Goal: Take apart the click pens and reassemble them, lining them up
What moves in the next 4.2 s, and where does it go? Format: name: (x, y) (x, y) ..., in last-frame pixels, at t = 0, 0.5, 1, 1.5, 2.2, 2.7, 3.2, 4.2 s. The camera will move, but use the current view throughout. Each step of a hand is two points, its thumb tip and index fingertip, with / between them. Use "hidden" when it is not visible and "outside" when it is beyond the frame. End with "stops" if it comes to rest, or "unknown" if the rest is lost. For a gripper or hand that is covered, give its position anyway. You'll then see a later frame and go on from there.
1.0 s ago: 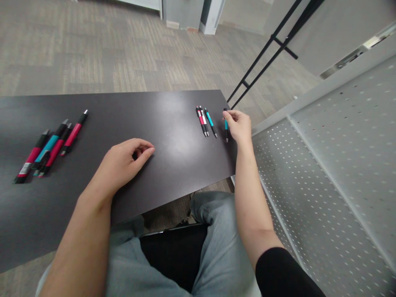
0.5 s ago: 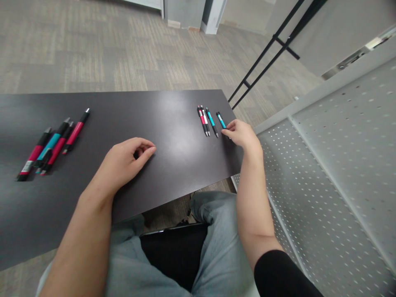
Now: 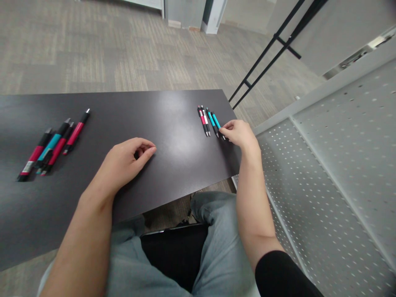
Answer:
teal click pen: (217, 123) (215, 119) (214, 119) (214, 118) (215, 118) (213, 118) (195, 120) (195, 120)
red click pen (barrel): (77, 131) (77, 131) (77, 131) (77, 131) (77, 131) (77, 131) (77, 131) (124, 127)
left hand: (156, 149)/(154, 151) (156, 149)/(154, 151) (157, 148)/(154, 151) (157, 149)/(154, 152) (157, 149)/(152, 153) (157, 149)/(152, 153) (151, 146)/(152, 148) (118, 130)/(121, 131)
right hand: (221, 131)/(220, 132) (220, 125)/(217, 126) (213, 129)/(216, 130) (215, 127)/(215, 127) (219, 125)/(215, 122) (218, 125)/(214, 122) (215, 121)/(213, 119) (152, 145)/(146, 128)

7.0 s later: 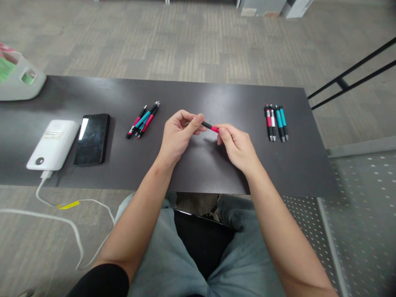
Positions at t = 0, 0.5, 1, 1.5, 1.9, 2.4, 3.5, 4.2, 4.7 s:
red click pen (barrel): (215, 130) (218, 133) (218, 134) (221, 134) (223, 135) (235, 134) (236, 134) (244, 128) (228, 134)
black pen grip section: hidden hidden hidden (204, 129) (193, 128) (184, 128) (191, 135) (188, 134) (187, 134)
white ink refill: hidden hidden hidden hidden (208, 131) (213, 132) (215, 136) (220, 142) (204, 132)
left hand: (211, 114)/(195, 123) (211, 117)/(194, 126) (210, 119)/(199, 123) (209, 125)/(199, 133) (193, 131)/(192, 128) (184, 131)/(185, 128) (201, 140)/(200, 141) (195, 132)/(200, 133) (194, 134)/(198, 133)
right hand: (214, 129)/(212, 134) (211, 133)/(210, 138) (209, 135)/(209, 136) (211, 134)/(209, 137) (214, 135)/(213, 136) (226, 134)/(226, 136) (225, 137)/(225, 138) (227, 131)/(234, 135) (213, 134)/(213, 129)

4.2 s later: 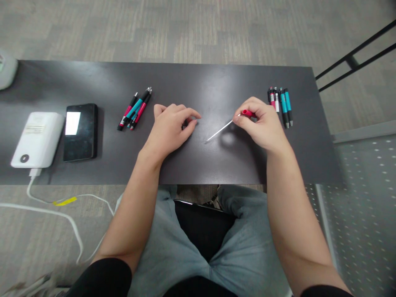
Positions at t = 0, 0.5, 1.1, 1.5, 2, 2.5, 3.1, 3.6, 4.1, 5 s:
red click pen (barrel): (246, 113) (229, 121) (216, 132) (216, 131) (216, 130) (238, 108) (220, 117) (230, 119) (227, 120) (223, 123)
white ink refill: (220, 130) (203, 121) (202, 114) (198, 117) stops
left hand: (192, 120)/(198, 122) (192, 123)/(196, 122) (194, 123)/(196, 124) (189, 125)/(193, 121) (186, 128)/(192, 124) (190, 125)/(192, 122) (206, 130)/(208, 118) (198, 127)/(198, 121) (198, 128)/(202, 120) (187, 125)/(188, 117)
right hand: (227, 119)/(235, 122) (212, 123)/(212, 116) (203, 131)/(196, 124) (203, 129)/(195, 122) (205, 128)/(196, 123) (227, 100)/(217, 106) (213, 120)/(208, 116) (225, 120)/(229, 120) (223, 123)/(225, 120) (225, 125)/(220, 126)

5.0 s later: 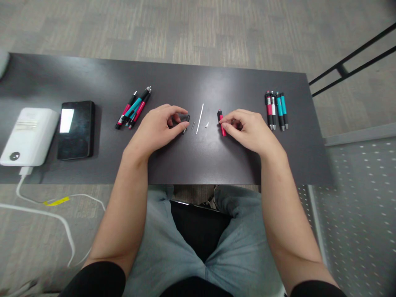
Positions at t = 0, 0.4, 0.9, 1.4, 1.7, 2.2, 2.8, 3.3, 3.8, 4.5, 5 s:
white ink refill: (200, 118) (200, 118) (200, 118) (200, 118) (200, 118) (200, 118) (201, 118) (201, 122) (201, 114) (224, 114) (224, 114)
small metal pen spring: (192, 126) (192, 126) (192, 126) (192, 126) (192, 126) (192, 126) hidden hidden hidden (201, 110) (201, 110)
left hand: (186, 126)/(187, 118) (189, 126)/(192, 119) (167, 118)/(165, 120) (183, 126)/(174, 126) (188, 123)/(186, 116) (183, 124)/(185, 119) (191, 125)/(191, 123) (186, 118)/(188, 118) (166, 108)/(166, 106) (201, 111)/(199, 111) (205, 110)/(195, 107)
right hand: (223, 126)/(219, 127) (215, 128)/(215, 128) (235, 123)/(242, 125) (231, 131)/(239, 133) (229, 130)/(237, 132) (218, 123)/(221, 126) (210, 117)/(203, 117) (211, 112)/(204, 114) (209, 113)/(206, 115) (222, 116)/(228, 119) (221, 115)/(227, 119)

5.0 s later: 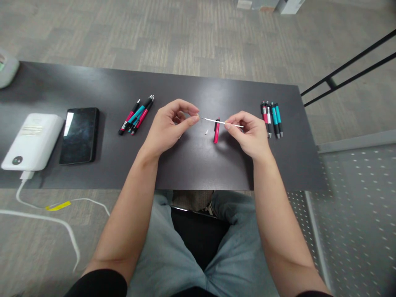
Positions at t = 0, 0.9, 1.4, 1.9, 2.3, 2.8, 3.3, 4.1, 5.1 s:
black pen grip section: hidden (184, 127) (192, 119) (193, 119) (195, 121) (198, 124) (197, 120) (196, 126) (189, 120)
white ink refill: (223, 123) (224, 120) (224, 119) (222, 121) (221, 123) (216, 126) (214, 120) (211, 123) (205, 114)
small white pen click piece: (207, 132) (207, 132) (207, 132) (207, 132) (207, 132) (207, 132) (207, 132) (207, 132) (225, 116)
left hand: (205, 118)/(195, 115) (185, 131)/(176, 127) (192, 123)/(194, 121) (193, 124)/(195, 120) (195, 125)/(197, 122) (200, 130)/(203, 120) (198, 126)/(198, 119) (197, 131)/(202, 126) (190, 127)/(193, 120)
right hand: (220, 124)/(225, 127) (220, 121)/(224, 124) (220, 121)/(224, 122) (221, 124)/(222, 123) (219, 125)/(221, 124) (210, 128)/(210, 128) (216, 123)/(220, 120) (211, 121)/(214, 120) (220, 119)/(225, 114)

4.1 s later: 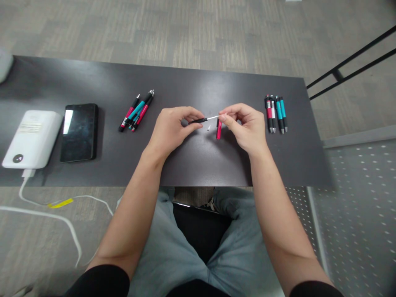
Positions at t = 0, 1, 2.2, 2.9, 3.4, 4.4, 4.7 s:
red click pen (barrel): (219, 129) (219, 129) (219, 129) (233, 127) (237, 121) (237, 112) (241, 113)
black pen grip section: (197, 121) (190, 116) (187, 123) (183, 127) (184, 125) (186, 123) (189, 119)
white ink refill: (213, 118) (206, 109) (196, 114) (198, 112) (197, 113) (196, 114) (202, 114)
small white pen click piece: (209, 128) (227, 111) (230, 110) (246, 106) (237, 115) hidden hidden
left hand: (198, 127)/(204, 122) (191, 123)/(195, 116) (187, 125)/(188, 114) (223, 128)/(226, 128) (223, 126)/(221, 123) (190, 127)/(183, 120) (189, 122)/(187, 122)
right hand: (214, 117)/(216, 115) (222, 114)/(227, 109) (224, 114)/(229, 111) (246, 103)/(244, 104) (233, 115)/(235, 115) (227, 121)/(230, 117) (234, 118)/(237, 116)

